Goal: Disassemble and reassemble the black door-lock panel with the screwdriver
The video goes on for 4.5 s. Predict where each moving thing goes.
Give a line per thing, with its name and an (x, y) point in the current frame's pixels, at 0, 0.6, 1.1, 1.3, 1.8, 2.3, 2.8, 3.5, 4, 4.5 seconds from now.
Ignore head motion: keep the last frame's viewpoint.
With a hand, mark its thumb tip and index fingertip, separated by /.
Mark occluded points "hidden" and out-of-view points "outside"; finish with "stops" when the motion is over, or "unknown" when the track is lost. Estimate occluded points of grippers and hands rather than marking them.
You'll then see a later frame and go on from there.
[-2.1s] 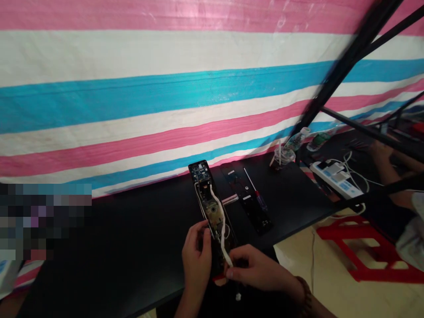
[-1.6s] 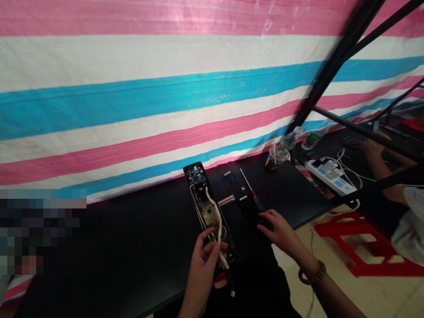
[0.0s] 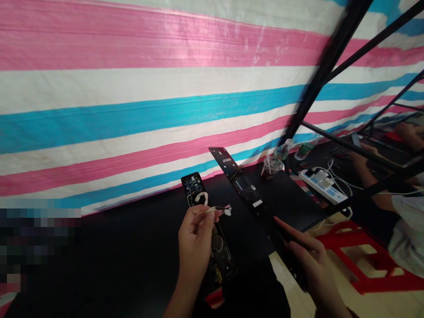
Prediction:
black metal back plate: (256, 206) (220, 222) (214, 225) (210, 224) (206, 225) (205, 224) (205, 223) (205, 222) (206, 224) (207, 226)
white lock cable: (207, 205) (213, 237) stops
left hand: (214, 210)/(209, 211) (199, 219)/(183, 206) (195, 219)/(190, 210) (199, 216)/(192, 206) (199, 212)/(188, 202) (198, 213)/(192, 203) (198, 211)/(190, 201) (204, 232)/(196, 222) (204, 245)/(199, 236) (180, 238)/(183, 236)
right hand: (287, 241)/(276, 223) (258, 266)/(248, 244) (242, 257)/(234, 234) (231, 255)/(226, 232) (216, 271)/(213, 244) (210, 273)/(207, 244) (219, 279)/(212, 273) (214, 271)/(213, 272) (220, 271)/(212, 269) (241, 214)/(244, 207)

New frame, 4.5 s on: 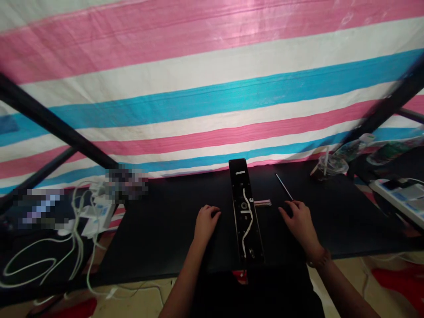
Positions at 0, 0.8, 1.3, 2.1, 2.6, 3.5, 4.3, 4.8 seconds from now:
screwdriver with red and purple handle: (290, 196) (308, 201) (275, 225) (283, 226) (288, 227) (303, 225) (310, 214) (270, 200)
small screw: hidden (214, 210) (217, 218) (228, 223) (228, 223) (238, 229) (248, 217) hidden
left hand: (219, 212)/(221, 211) (214, 211)/(213, 209) (217, 218)/(216, 216) (227, 225)/(226, 224) (228, 223)/(227, 224) (237, 230)/(236, 232) (241, 220)/(236, 209) (241, 214)/(233, 202)
right hand: (280, 208)/(284, 203) (311, 212)/(312, 204) (285, 232)/(282, 224) (292, 230)/(289, 226) (300, 228)/(304, 228) (321, 216)/(321, 219) (313, 205)/(306, 209) (260, 199)/(261, 197)

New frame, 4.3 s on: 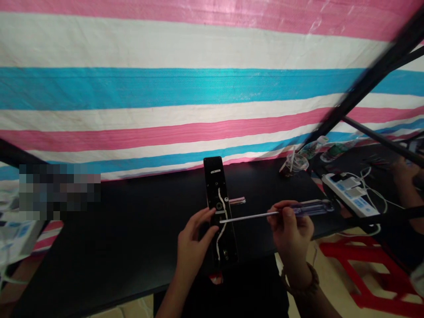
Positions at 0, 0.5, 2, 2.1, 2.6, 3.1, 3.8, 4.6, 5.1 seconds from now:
screwdriver with red and purple handle: (280, 213) (244, 201) (217, 190) (217, 191) (210, 189) (262, 200) (256, 210) (260, 215) (264, 210)
left hand: (214, 225)/(209, 212) (215, 216)/(207, 204) (214, 218)/(207, 205) (214, 218)/(207, 205) (215, 218)/(208, 206) (193, 222)/(195, 217) (208, 223)/(207, 221) (214, 222)/(212, 219) (213, 220)/(210, 219)
right hand: (283, 205)/(277, 208) (234, 200)/(235, 199) (208, 199)/(206, 198) (205, 200)/(206, 196) (206, 197)/(204, 199) (246, 203)/(244, 204) (246, 212)/(243, 215) (247, 217)/(244, 222) (253, 213)/(248, 213)

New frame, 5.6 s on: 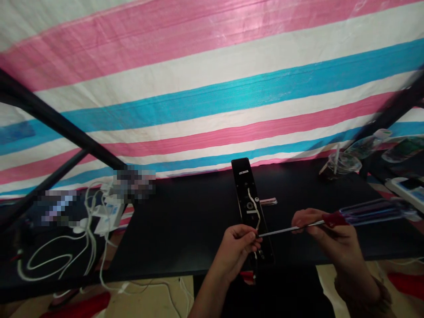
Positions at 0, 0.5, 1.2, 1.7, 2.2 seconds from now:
screwdriver with red and purple handle: (328, 221) (334, 262) (333, 263) (338, 249) hidden
small screw: (258, 236) (251, 226) (247, 214) (245, 217) (240, 210)
left hand: (257, 233)/(255, 233) (249, 224)/(247, 224) (245, 211)/(245, 213) (242, 210)/(241, 213) (239, 210)/(236, 207)
right hand: (306, 227)/(300, 229) (306, 256)/(294, 253) (296, 250)/(284, 244) (297, 241)/(286, 235) unknown

